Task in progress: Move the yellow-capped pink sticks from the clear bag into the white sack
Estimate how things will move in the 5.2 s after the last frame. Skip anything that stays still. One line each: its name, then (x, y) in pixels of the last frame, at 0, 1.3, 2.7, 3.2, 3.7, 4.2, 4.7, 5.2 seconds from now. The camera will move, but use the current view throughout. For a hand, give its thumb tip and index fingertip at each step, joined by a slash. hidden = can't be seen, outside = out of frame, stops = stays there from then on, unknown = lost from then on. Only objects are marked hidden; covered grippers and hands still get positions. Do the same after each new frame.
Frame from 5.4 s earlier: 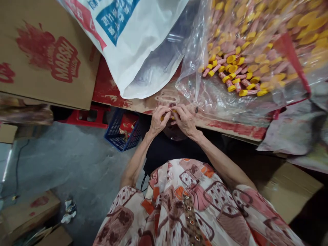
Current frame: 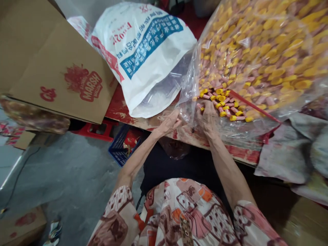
left hand: (177, 118)/(178, 119) (166, 97)/(163, 95) (179, 113)/(178, 113) (187, 112)/(189, 110) (187, 114)/(189, 112) (185, 108)/(186, 108) (183, 113)/(183, 113) (186, 119)/(184, 119)
right hand: (199, 105)/(197, 105) (185, 110)/(183, 111) (194, 112)/(189, 106) (202, 108)/(197, 103) (201, 107)/(196, 106) (200, 109)/(195, 107) (201, 109)/(196, 108) (204, 109)/(201, 103)

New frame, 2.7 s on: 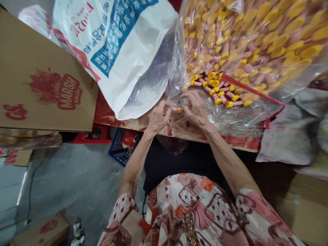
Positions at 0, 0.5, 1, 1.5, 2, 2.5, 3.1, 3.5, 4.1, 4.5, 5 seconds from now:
left hand: (169, 109)/(169, 109) (178, 106)/(180, 104) (178, 109)/(180, 106) (175, 103)/(176, 103) (174, 108)/(174, 108) (178, 114)/(176, 114) (183, 129)/(180, 117) (176, 118)/(174, 115) (165, 131)/(163, 129) (161, 138)/(160, 136) (144, 105)/(148, 108)
right hand: (185, 105)/(180, 99) (194, 98)/(188, 94) (193, 98)/(187, 97) (192, 100)/(186, 99) (193, 99)/(188, 99) (197, 100)/(193, 94) (197, 98)/(193, 98) (199, 98)/(194, 97) (199, 98)/(193, 99) (199, 98)/(193, 99) (199, 97)/(197, 89)

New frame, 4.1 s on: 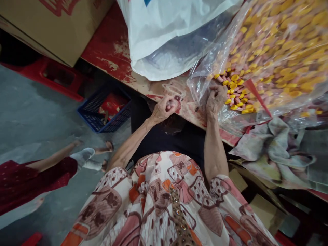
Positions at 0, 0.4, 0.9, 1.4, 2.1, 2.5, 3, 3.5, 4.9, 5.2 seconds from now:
yellow-capped pink stick: hidden hidden hidden hidden hidden hidden hidden hidden (202, 85) (208, 82)
left hand: (174, 106)/(173, 104) (170, 110)/(167, 109) (167, 69)/(167, 75) (172, 54)/(170, 52) (180, 75)/(181, 71) (188, 77)/(186, 80) (194, 95)/(195, 98) (192, 88)/(189, 90) (177, 60)/(176, 59) (183, 74)/(181, 73)
right hand: (214, 92)/(210, 90) (213, 92)/(210, 90) (218, 89)/(220, 82) (219, 80)/(220, 70) (223, 85)/(221, 81) (203, 85)/(205, 71) (212, 91)/(208, 85) (209, 89)/(206, 87) (202, 85)/(199, 86) (214, 78)/(207, 85)

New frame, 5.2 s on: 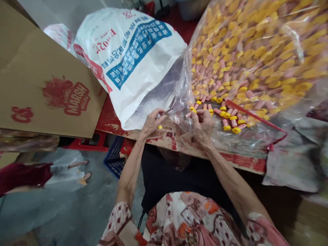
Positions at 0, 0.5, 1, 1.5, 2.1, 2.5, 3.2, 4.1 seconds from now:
yellow-capped pink stick: (190, 114) (177, 123) hidden hidden hidden hidden hidden hidden
yellow-capped pink stick: hidden hidden hidden hidden (176, 139) (186, 151) hidden hidden
yellow-capped pink stick: hidden hidden hidden hidden (188, 121) (187, 121) (183, 125) (182, 124)
left hand: (166, 115)/(166, 113) (177, 123)/(175, 123) (178, 123)/(179, 122) (178, 125)/(179, 126) (175, 140)/(176, 141) (159, 132)/(162, 126) (169, 123)/(172, 119) (175, 127)/(177, 124)
right hand: (192, 111)/(192, 115) (191, 117)/(188, 121) (206, 113)/(204, 108) (200, 112)/(200, 111) (188, 122)/(185, 121) (187, 123)/(185, 121) (182, 125)/(182, 125) (181, 125)/(183, 123)

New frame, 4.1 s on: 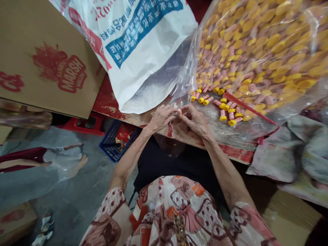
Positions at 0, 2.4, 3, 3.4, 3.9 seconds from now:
left hand: (173, 115)/(175, 112) (151, 99)/(154, 98) (169, 102)/(171, 98) (174, 116)/(176, 111) (181, 114)/(182, 114)

